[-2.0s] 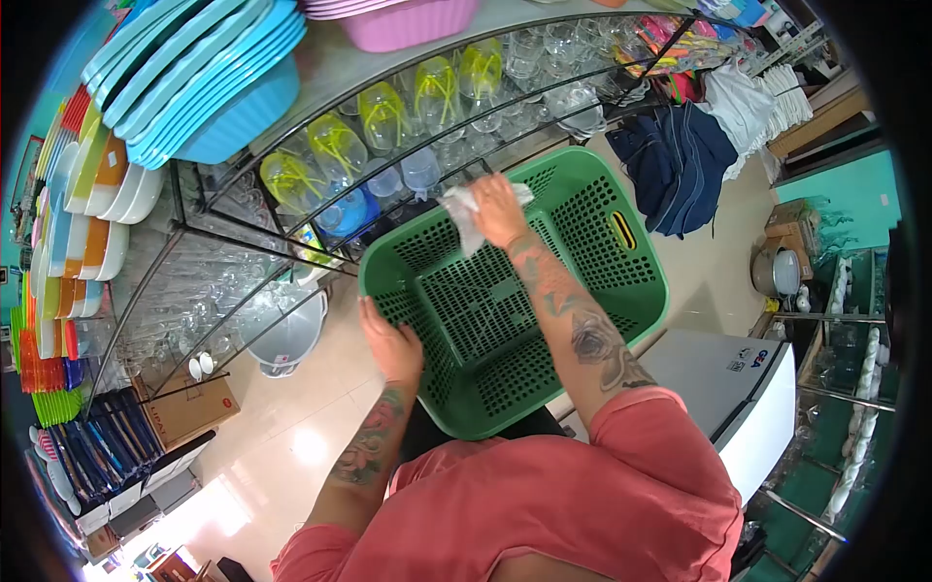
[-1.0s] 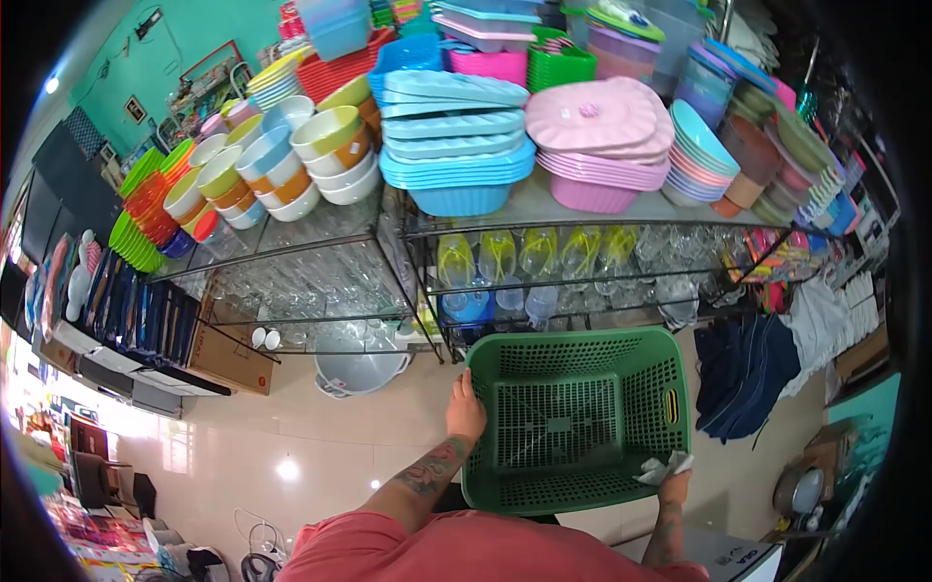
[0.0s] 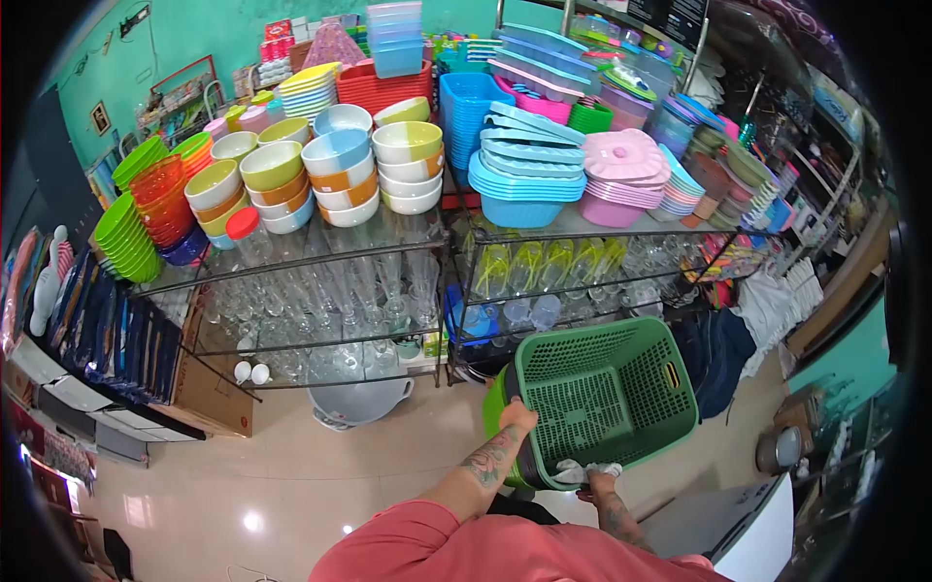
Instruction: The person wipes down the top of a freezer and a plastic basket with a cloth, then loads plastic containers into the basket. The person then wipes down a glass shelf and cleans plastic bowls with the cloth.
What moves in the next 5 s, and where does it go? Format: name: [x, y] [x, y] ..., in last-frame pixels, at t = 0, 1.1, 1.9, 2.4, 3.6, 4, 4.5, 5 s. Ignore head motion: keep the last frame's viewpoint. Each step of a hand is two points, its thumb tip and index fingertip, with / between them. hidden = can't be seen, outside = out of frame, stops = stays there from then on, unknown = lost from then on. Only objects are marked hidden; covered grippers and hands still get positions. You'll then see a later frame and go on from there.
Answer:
green plastic basket: [600, 403] [521, 403] [553, 401] [560, 389] [574, 376] [567, 379] [514, 398] [537, 374]
white cloth: [582, 471] [485, 482] [585, 455] [617, 407] [605, 350] [620, 356] [713, 158] [650, 164]
left hand: [531, 410]/[518, 405] [435, 398]/[421, 399] [444, 451]/[423, 445] [486, 485]/[467, 502] [552, 465]/[544, 481] [541, 471]/[535, 488] [525, 479]/[516, 497] [536, 439]/[522, 465]
right hand: [586, 470]/[587, 475] [500, 477]/[491, 493] [608, 446]/[612, 446] [615, 394]/[628, 369] [611, 341]/[595, 331] [619, 346]/[603, 342] [707, 138]/[704, 138] [643, 137]/[628, 141]

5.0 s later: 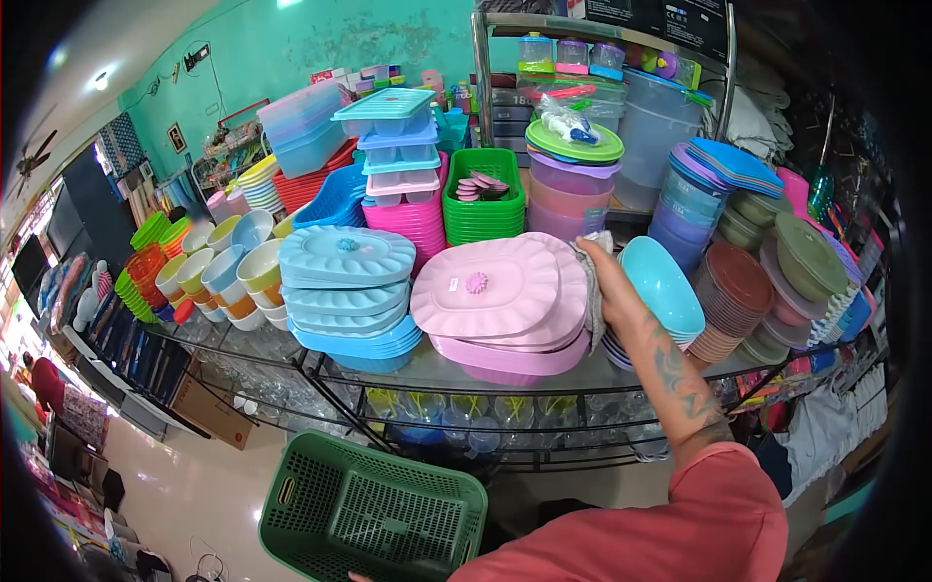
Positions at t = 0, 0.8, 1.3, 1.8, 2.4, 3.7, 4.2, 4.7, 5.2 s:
green plastic basket: [376, 512] [388, 492] stops
white cloth: [594, 284] [598, 417] [552, 496] [460, 553] [476, 519] [653, 399] [655, 409] [583, 462] [498, 512]
stack of pink oval lidded baskets: [502, 306] [515, 336] [435, 470] [404, 542] [415, 534] hidden hidden [379, 535] [379, 535]
stack of pastel bowls: [658, 295] [658, 295] [658, 295] [658, 295] [658, 295] [649, 306] [631, 314] [492, 405] [411, 504]
left hand: [351, 563]/[328, 574] [476, 343]/[483, 335] [395, 500]/[400, 478] [375, 555]/[386, 544] [381, 545]/[383, 549] [598, 295]/[607, 298] [579, 305]/[590, 302] [425, 430]/[446, 414] [355, 543]/[380, 518]
right hand: [578, 237]/[561, 243] [600, 370]/[579, 363] [541, 496]/[511, 481] [432, 553]/[432, 561] [460, 504]/[458, 514] [696, 333]/[656, 332] [682, 335]/[648, 336] [570, 401]/[543, 399] [448, 466]/[445, 490]

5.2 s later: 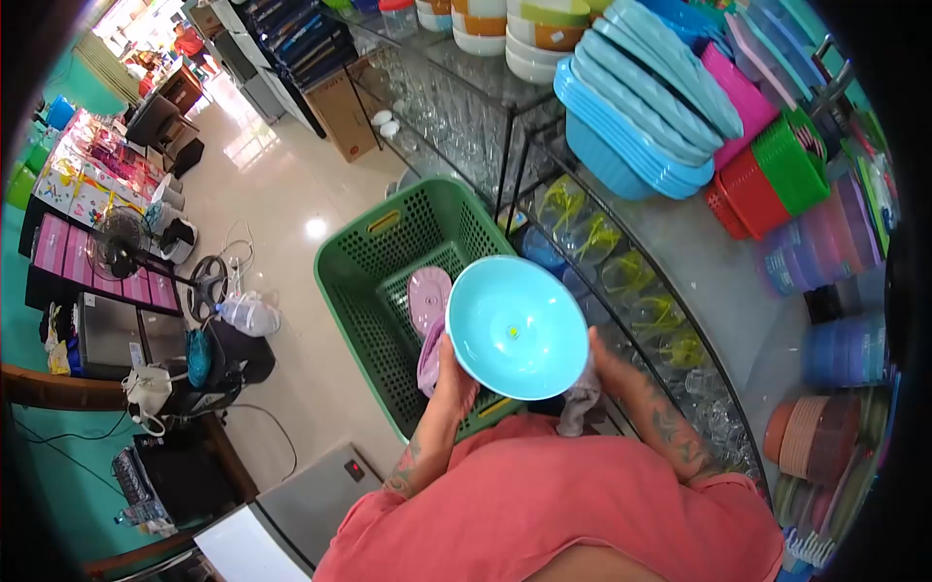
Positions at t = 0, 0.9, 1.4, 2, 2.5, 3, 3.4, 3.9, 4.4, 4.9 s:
white cloth: [580, 403] [544, 394] [556, 390] [750, 371] [749, 416] [749, 414] [749, 414] [803, 366] [784, 353] [495, 318]
stack of pastel bowls: [517, 329] [507, 331] [508, 332] [513, 350] stops
stack of lidded ice trays: [779, 51] [779, 51] [779, 51] [779, 51] [779, 51] [767, 32] [763, 31] [759, 11] outside [339, 258]
left hand: [439, 332]/[476, 319] [465, 317]/[487, 322] [470, 311]/[473, 319] [813, 153]/[778, 120] [762, 47]/[734, 42] [743, 42]/[724, 48] [753, 53]/[738, 53] [759, 44]/[748, 40] outside [314, 336]/[325, 322]
right hand: [587, 325]/[551, 340] [528, 358]/[528, 360] [543, 360]/[538, 361] [767, 346]/[760, 318] [772, 391]/[769, 375] [770, 388]/[768, 373] [771, 389]/[771, 374] [819, 336]/[820, 314] [807, 316]/[796, 224] [451, 353]/[449, 243]

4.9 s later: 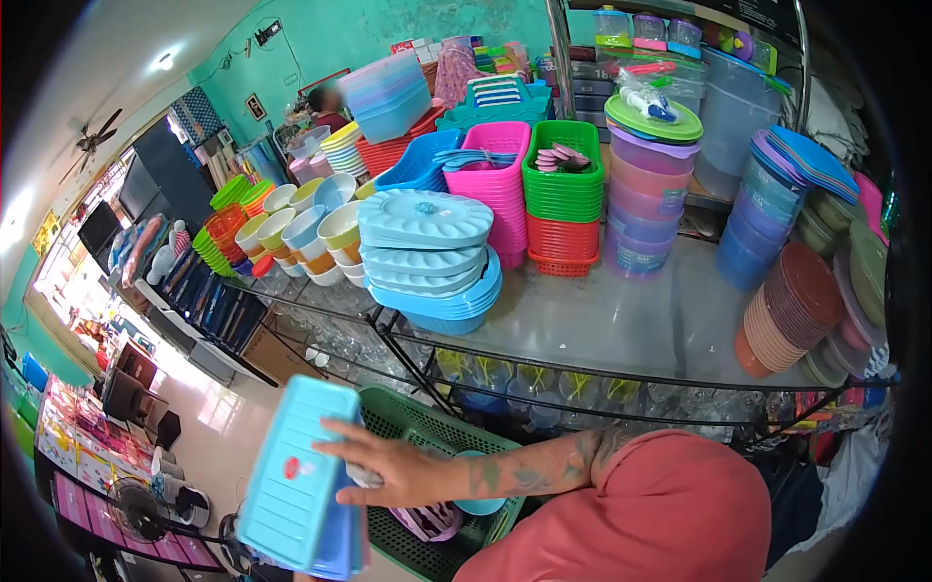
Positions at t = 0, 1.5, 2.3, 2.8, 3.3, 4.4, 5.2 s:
white cloth: [364, 473] [606, 422] [785, 408] [773, 396] [739, 404] [517, 494] [525, 320]
stack of lidded ice trays: [306, 477] [404, 453] stops
stack of brown round containers: [788, 308] [788, 308] [788, 308] [775, 298] [724, 289] [450, 490] [457, 463]
left hand: [316, 533]/[323, 523] [504, 412]/[500, 387] [766, 279]/[757, 295] [761, 270]/[752, 282] [674, 306]/[682, 296] [403, 508]/[436, 493] [348, 247]/[377, 263]
right hand: [345, 498]/[321, 446] [598, 409]/[596, 382] [810, 366]/[793, 361] [788, 352]/[777, 342] [754, 346]/[737, 331] [478, 462]/[481, 465] [498, 234]/[491, 253]

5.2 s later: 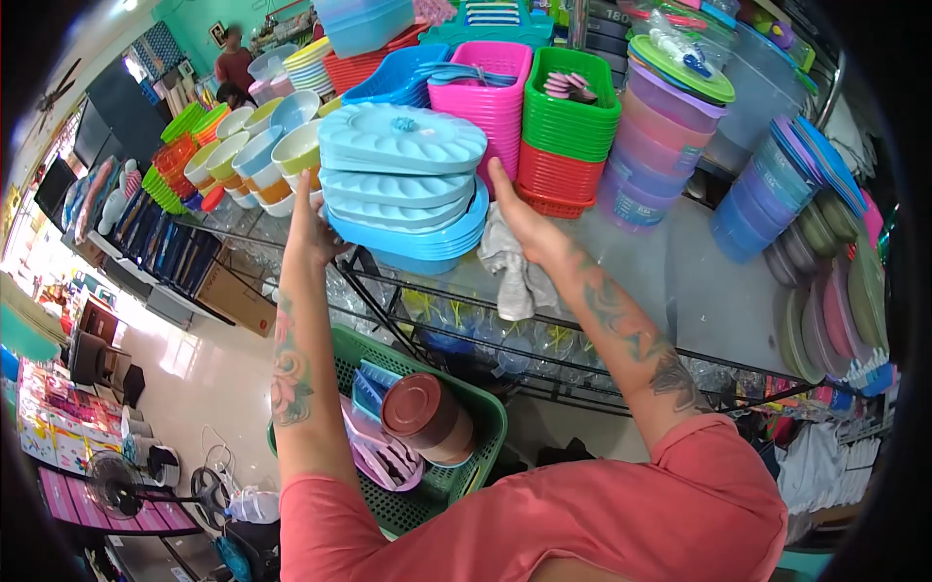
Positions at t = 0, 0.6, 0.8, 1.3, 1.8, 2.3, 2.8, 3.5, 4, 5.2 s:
white cloth: [513, 265] [455, 325] [410, 377] [426, 477] [478, 475] [569, 410] [768, 332] [703, 340] [724, 280] [741, 319]
stack of blue oval lidded baskets: [403, 185] [327, 247] [288, 324] [341, 474] [405, 483] [407, 468] [407, 468] [407, 468] [407, 468] hidden
left hand: [305, 171]/[339, 190] [222, 246]/[265, 238] [198, 331]/[227, 313] [283, 490]/[291, 474] [357, 517]/[364, 507] [521, 399]/[513, 377] [714, 330]/[705, 306] [693, 321]/[681, 278] [699, 321]/[687, 280] [848, 200]/[858, 187]
right hand: [492, 161]/[475, 183] [413, 219]/[394, 218] [356, 297]/[356, 293] [383, 433]/[373, 445] [429, 453]/[442, 461] [562, 399]/[548, 377] [769, 312]/[778, 299] [694, 314]/[697, 293] [718, 291]/[725, 271] [739, 331]/[743, 310]

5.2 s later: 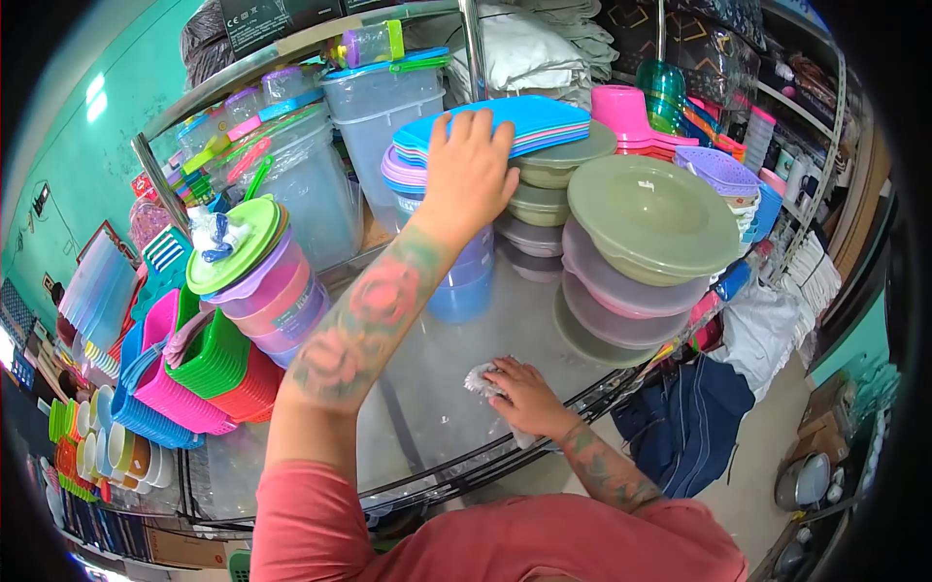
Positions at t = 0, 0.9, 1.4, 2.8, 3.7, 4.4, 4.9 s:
white cloth: [491, 387] [492, 385] [455, 377] [500, 337] [431, 343] [451, 295] [443, 323]
stack of flat blue plastic boards: [495, 128] [373, 75] [170, 237] [152, 338] stops
left hand: [509, 162]/[507, 130] [344, 104]/[362, 59] [154, 280]/[145, 237] [422, 304]/[383, 250] [436, 391]/[379, 352] [436, 434]/[398, 400] [433, 436]/[397, 402]
right hand: [495, 401]/[489, 374] [493, 402]/[490, 376] [452, 398]/[447, 368] [509, 338]/[504, 319] [434, 332]/[431, 309] [453, 295]/[448, 282] [445, 330]/[441, 310]

